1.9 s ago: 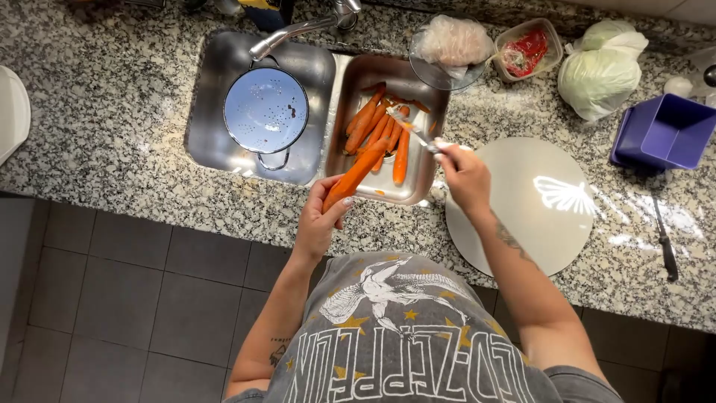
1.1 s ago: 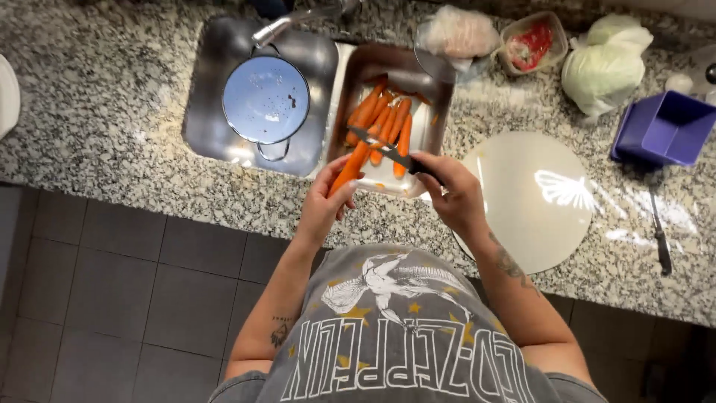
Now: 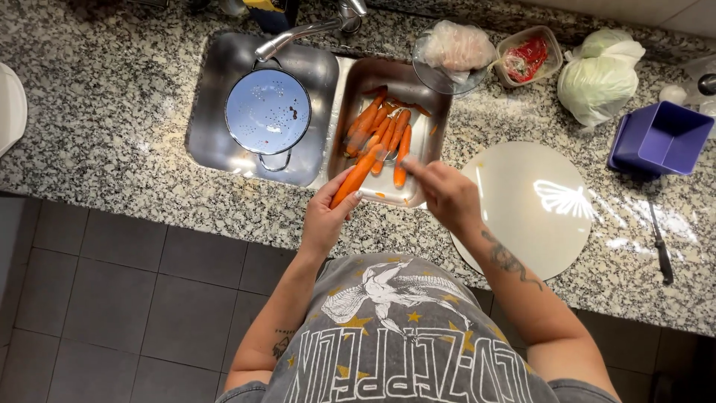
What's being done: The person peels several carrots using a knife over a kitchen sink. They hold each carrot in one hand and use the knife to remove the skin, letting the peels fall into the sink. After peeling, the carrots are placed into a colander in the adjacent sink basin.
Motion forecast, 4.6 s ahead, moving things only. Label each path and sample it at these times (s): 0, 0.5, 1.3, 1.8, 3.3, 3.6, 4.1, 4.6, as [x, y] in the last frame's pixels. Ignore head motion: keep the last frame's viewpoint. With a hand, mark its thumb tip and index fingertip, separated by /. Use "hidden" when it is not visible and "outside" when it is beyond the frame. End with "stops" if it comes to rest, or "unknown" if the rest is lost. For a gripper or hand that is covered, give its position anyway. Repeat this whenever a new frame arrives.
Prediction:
large orange carrot: [356, 177] [359, 173] [353, 174] [358, 184] [358, 179] [354, 192] stops
black-handled kitchen knife: [398, 160] [410, 149] [424, 136] [424, 134] [387, 168] [407, 152] [425, 135] [421, 138]
left hand: [360, 193]/[352, 169] [356, 192]/[352, 167] [345, 182]/[348, 170] [358, 191]/[359, 176] [360, 183]/[360, 174] [351, 179]/[362, 178] [361, 193]/[355, 174] [354, 184]/[363, 178]
right hand: [424, 178]/[406, 164] [433, 169]/[420, 153] [444, 160]/[436, 143] [444, 156]/[436, 138] [418, 186]/[405, 173] [437, 176]/[424, 159] [453, 159]/[442, 143] [449, 163]/[438, 148]

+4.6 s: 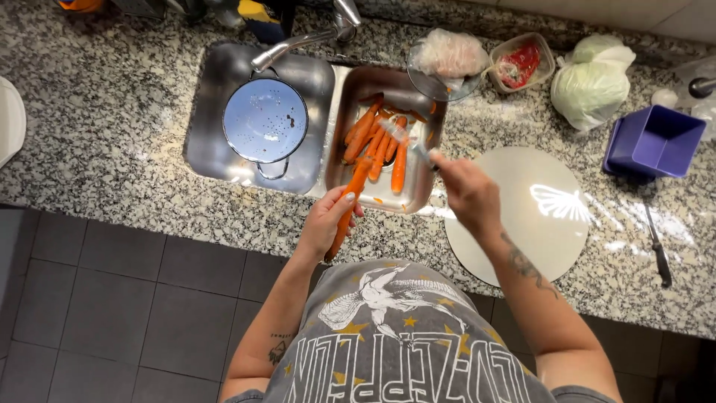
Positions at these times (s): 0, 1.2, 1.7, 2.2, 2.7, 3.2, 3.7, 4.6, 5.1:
large orange carrot: [348, 203] [346, 174] [354, 173] [360, 168] [362, 177] [360, 198] [380, 182] [368, 162] [375, 164]
black-handled kitchen knife: [416, 148] [388, 161] [396, 162] [413, 147] [406, 157] [397, 166] [406, 164] [408, 186] [426, 158]
left hand: [351, 195]/[359, 188] [346, 181]/[349, 177] [359, 180]/[359, 170] [369, 176]/[364, 164] [364, 177]/[364, 170] [361, 176]/[371, 174] [382, 188]/[386, 178] [372, 166]/[373, 158] [368, 173]/[360, 154]
right hand: [444, 172]/[433, 158] [412, 185]/[401, 170] [423, 186]/[412, 169] [436, 167]/[427, 153] [432, 178]/[421, 161] [427, 188]/[412, 172] [410, 176]/[406, 161] [406, 156]/[399, 185] [405, 158]/[404, 149]

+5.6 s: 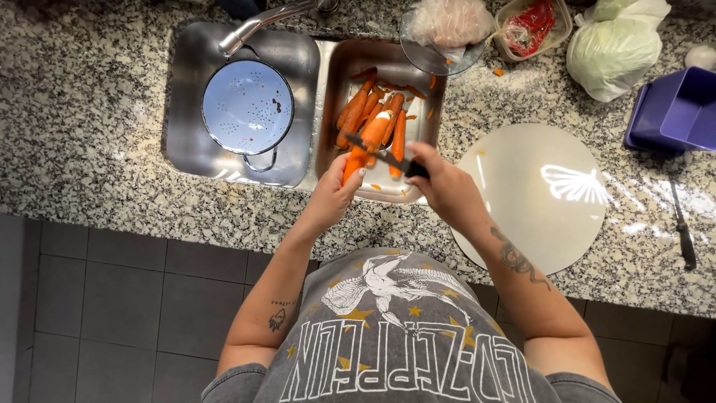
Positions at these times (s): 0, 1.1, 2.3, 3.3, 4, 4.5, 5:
large orange carrot: [367, 144] [333, 160] [344, 157] [343, 162] [340, 162] [340, 159] [343, 153]
black-handled kitchen knife: [392, 160] [403, 118] [403, 122] [410, 112] [380, 141] [378, 137] [368, 168]
left hand: [362, 170]/[364, 155] [336, 181]/[335, 168] [337, 179]/[341, 165] [340, 185]/[338, 163] [337, 178]/[341, 168] stops
right hand: [411, 181]/[411, 148] [420, 142]/[419, 121] [421, 146]/[415, 127] [429, 137]/[426, 125] [406, 164]/[394, 148] [401, 155]/[389, 142] [394, 182]/[379, 169]

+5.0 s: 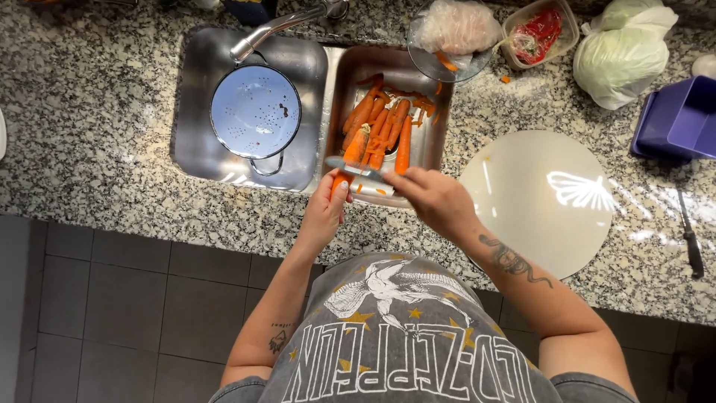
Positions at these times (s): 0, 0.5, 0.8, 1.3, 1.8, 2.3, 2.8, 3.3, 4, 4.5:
large orange carrot: [350, 160] [348, 167] [349, 167] [348, 164] [352, 170] stops
black-handled kitchen knife: [375, 175] [379, 156] [419, 128] [407, 131] [427, 120] [426, 123] [390, 145] [387, 145] [426, 121] [391, 147]
right hand: [400, 189]/[386, 176] [404, 176]/[391, 163] [435, 149]/[429, 136] [429, 155]/[419, 139] [444, 139]/[440, 129] [440, 143]/[438, 131] [420, 165]/[405, 150] [414, 164]/[400, 149] [441, 142]/[445, 132] [416, 171]/[405, 150]

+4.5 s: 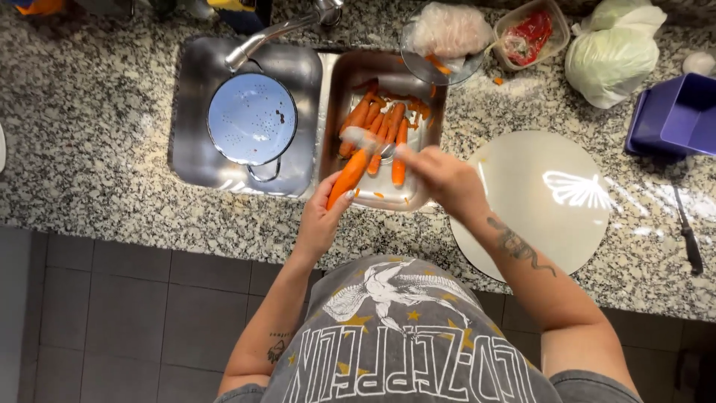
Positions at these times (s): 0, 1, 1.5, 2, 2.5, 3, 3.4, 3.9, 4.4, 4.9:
black-handled kitchen knife: [387, 150] [404, 130] [419, 119] [381, 152] [410, 120] [415, 119] [371, 169] [374, 169] [381, 150] [415, 131]
right hand: [413, 173]/[402, 153] [424, 150]/[415, 134] [434, 141]/[430, 125] [410, 173]/[396, 156] [434, 144]/[422, 130] [432, 140]/[430, 129] [400, 183]/[383, 173] [401, 184]/[386, 170] [404, 174]/[392, 158] [433, 150]/[428, 137]

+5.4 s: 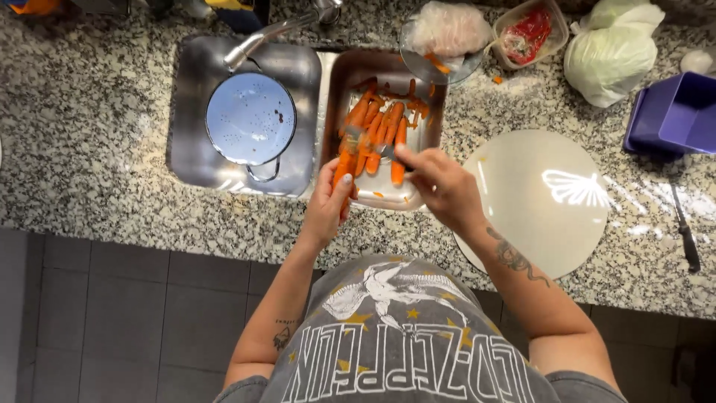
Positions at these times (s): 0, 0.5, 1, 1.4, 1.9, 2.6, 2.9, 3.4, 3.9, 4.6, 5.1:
large orange carrot: [345, 170] [352, 170] [352, 175] [350, 173] [351, 184] [349, 188] [343, 191] [341, 186] [346, 182] [346, 175] [342, 175]
black-handled kitchen knife: [386, 151] [377, 158] [390, 142] [374, 164] [380, 157] [392, 143] [370, 173] [376, 165] [367, 180] [366, 183] [387, 140]
left hand: [346, 176]/[349, 162] [356, 179]/[351, 163] [356, 182]/[353, 166] [357, 181]/[353, 165] [347, 172]/[360, 166] [348, 179]/[355, 171] [336, 176]/[353, 171] [330, 167]/[355, 176] [299, 173]/[357, 165] [366, 195]/[356, 159] [356, 199]/[340, 153]
right hand: [406, 176]/[397, 153] [400, 177]/[392, 159] [412, 167]/[404, 149] [395, 182]/[389, 168] [399, 172]/[394, 157] [409, 166]/[402, 146] [390, 189]/[381, 173] [398, 184]/[391, 166] [391, 193]/[379, 175] [388, 196]/[379, 180] [409, 164]/[403, 145]

